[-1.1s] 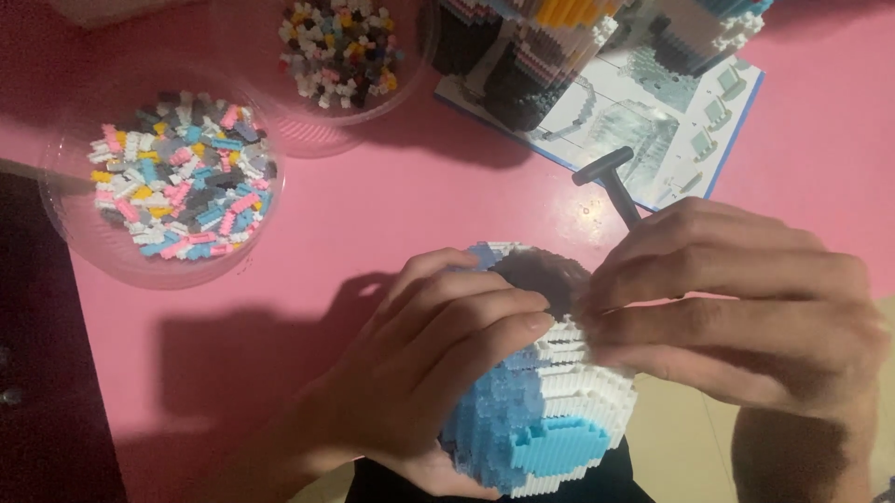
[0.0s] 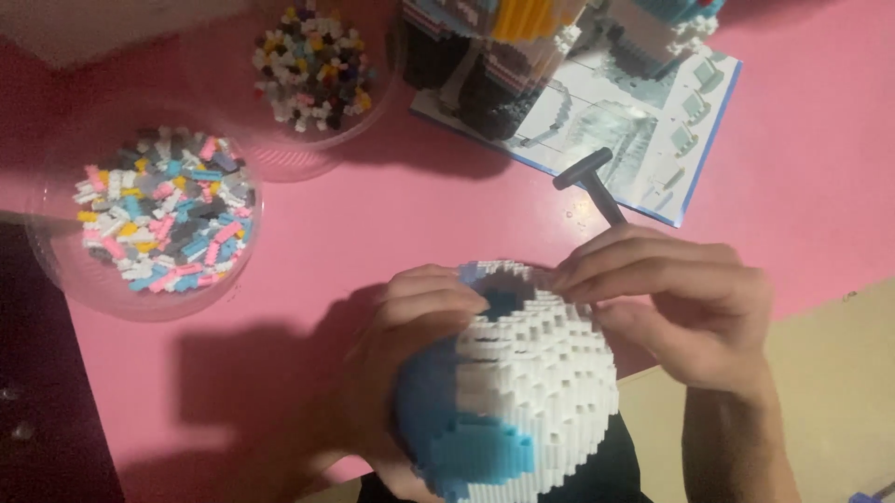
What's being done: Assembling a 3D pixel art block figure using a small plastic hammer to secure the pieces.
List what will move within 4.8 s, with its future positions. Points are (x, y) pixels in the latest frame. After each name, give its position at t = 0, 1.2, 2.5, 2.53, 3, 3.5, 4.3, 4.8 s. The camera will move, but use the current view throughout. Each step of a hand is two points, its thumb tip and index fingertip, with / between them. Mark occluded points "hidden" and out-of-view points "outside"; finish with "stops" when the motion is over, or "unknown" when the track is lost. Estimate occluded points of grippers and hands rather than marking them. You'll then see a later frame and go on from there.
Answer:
blue and white hollow block shell: (506, 380) (520, 234) (533, 245) (529, 247) (530, 243) (534, 247) (531, 278) (541, 315)
small dark plastic hammer: (603, 200) (603, 200) (672, 377) (698, 387) (825, 463) (668, 376) (658, 214) (637, 255)
left hand: (442, 488)/(464, 317) (464, 295)/(485, 275) (542, 375)/(457, 186) (540, 373)/(456, 187) (539, 372)/(453, 185) (541, 382)/(458, 186) (512, 350)/(458, 180) (525, 365)/(486, 206)
right hand: (598, 319)/(578, 300) (580, 255)/(578, 240) (730, 428)/(719, 420) (730, 427)/(720, 419) (774, 439)/(805, 455) (754, 454)/(750, 438) (701, 284)/(698, 298) (654, 361)/(601, 289)

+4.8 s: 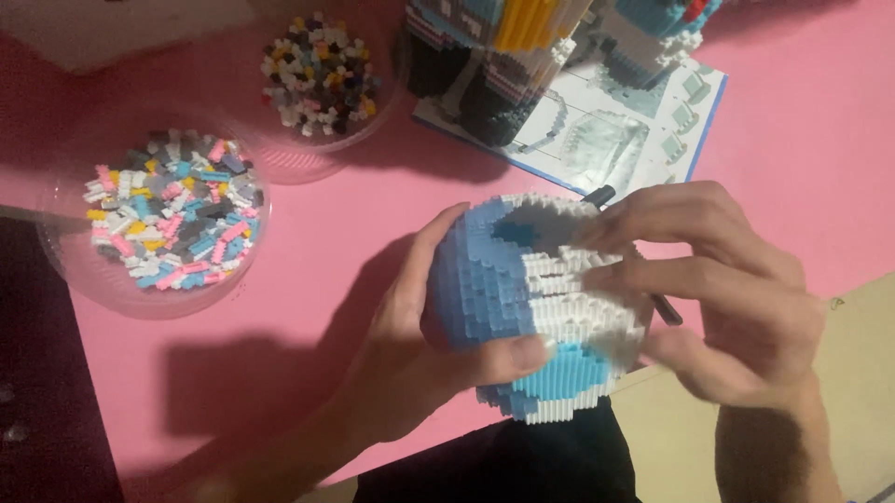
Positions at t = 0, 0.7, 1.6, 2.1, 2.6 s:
blue and white hollow block shell: (538, 307) (530, 301) (516, 337) (513, 335) (500, 360)
small dark plastic hammer: (628, 250) hidden (618, 233) (599, 280) (567, 357)
left hand: (525, 351)/(485, 207) (412, 252)/(416, 337) (456, 258)/(452, 225) (439, 294)/(474, 233) (441, 341)/(471, 260)
right hand: (644, 348)/(595, 283) (563, 272)/(521, 189) (633, 251)/(631, 227) unknown

